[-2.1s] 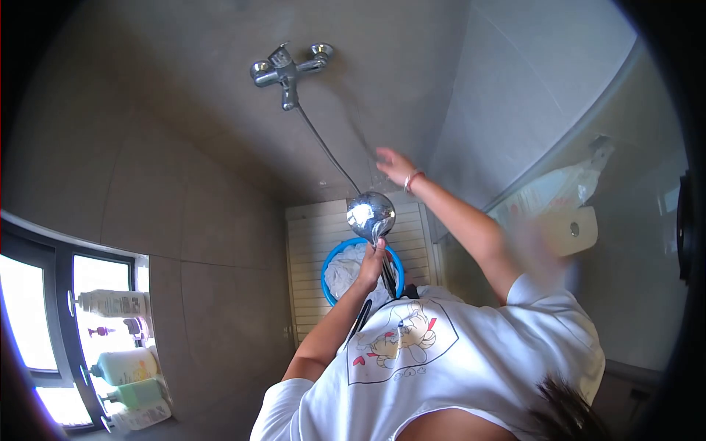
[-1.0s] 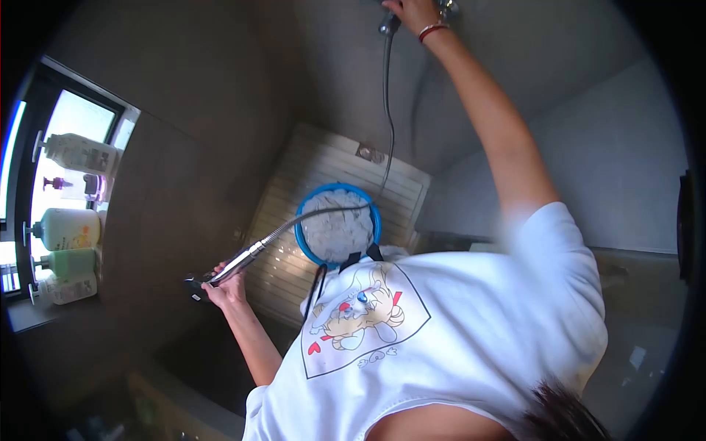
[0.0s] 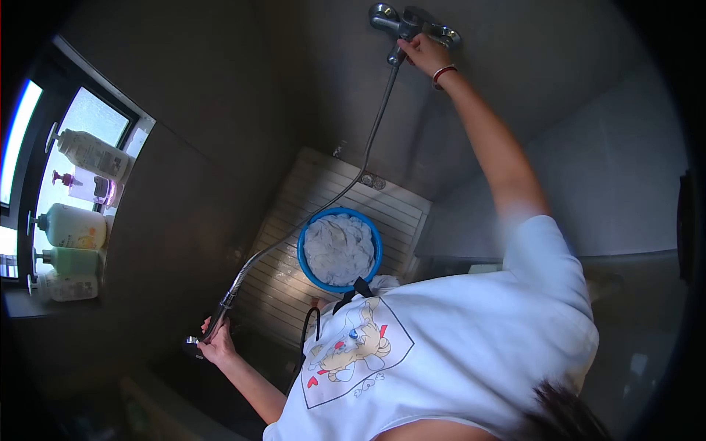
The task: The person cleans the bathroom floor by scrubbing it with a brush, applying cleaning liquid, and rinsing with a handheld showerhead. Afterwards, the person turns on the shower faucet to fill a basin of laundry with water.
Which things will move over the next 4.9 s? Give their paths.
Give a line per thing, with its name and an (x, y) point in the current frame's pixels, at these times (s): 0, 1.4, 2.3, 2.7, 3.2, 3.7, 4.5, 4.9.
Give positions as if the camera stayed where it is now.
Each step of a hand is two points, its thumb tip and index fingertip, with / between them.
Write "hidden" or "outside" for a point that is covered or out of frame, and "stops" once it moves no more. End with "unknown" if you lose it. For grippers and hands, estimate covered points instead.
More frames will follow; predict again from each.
chrome handheld showerhead: (210, 329) (215, 357) (201, 325) (188, 325) (158, 349) (174, 318) (164, 306) (157, 316)
chrome faucet lever: (416, 18) (416, 18) (416, 18) (416, 18) (416, 18) (452, 126) (460, 104) (460, 104)
left hand: (197, 345)/(202, 331) (202, 361)/(206, 346) (203, 319)/(204, 322) (196, 324)/(195, 329) (167, 356)/(170, 362) (217, 303)/(223, 315) (197, 296)/(200, 307) (189, 305)/(193, 313)
right hand: (398, 44)/(413, 43) (392, 59)/(396, 60) (424, 98)/(424, 95) (424, 128)/(429, 126) (481, 133)/(468, 140) (480, 116)/(480, 127) (496, 119)/(486, 131) (506, 133)/(510, 140)

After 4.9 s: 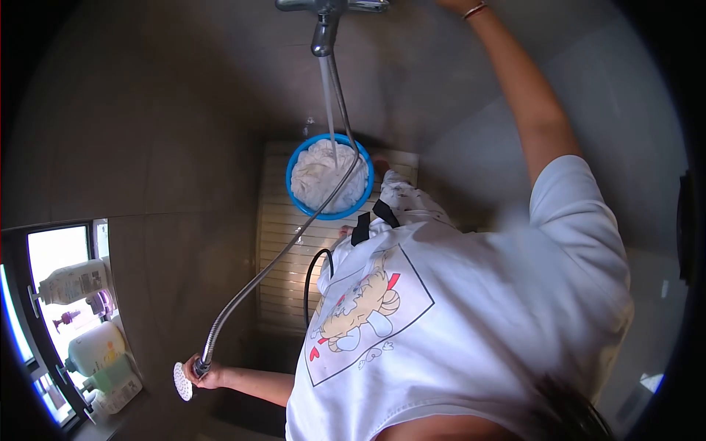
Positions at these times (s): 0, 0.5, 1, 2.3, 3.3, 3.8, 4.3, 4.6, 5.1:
chrome handheld showerhead: (190, 376) (184, 338) (251, 129) outside outside stops
left hand: (188, 378)/(195, 381) (176, 338)/(185, 342) (211, 137)/(255, 108) unknown
right hand: outside outside (396, 127)/(370, 85) outside (384, 288)/(387, 283) (390, 345)/(391, 344) (360, 379)/(357, 378) (332, 367)/(329, 366) (371, 359)/(369, 357)

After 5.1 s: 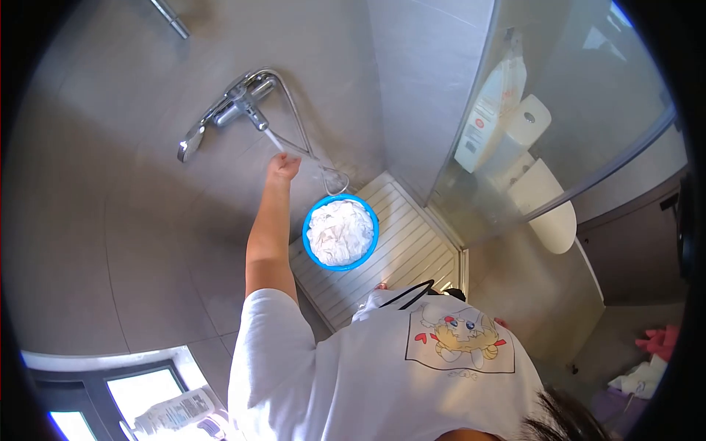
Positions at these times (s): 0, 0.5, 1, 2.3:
left hand: (280, 151)/(290, 156) (240, 100)/(227, 80) (253, 83)/(249, 73) (288, 159)/(293, 162)
right hand: (493, 322)/(490, 322) (486, 319)/(486, 318) (485, 324)/(485, 323) (488, 340)/(489, 336)

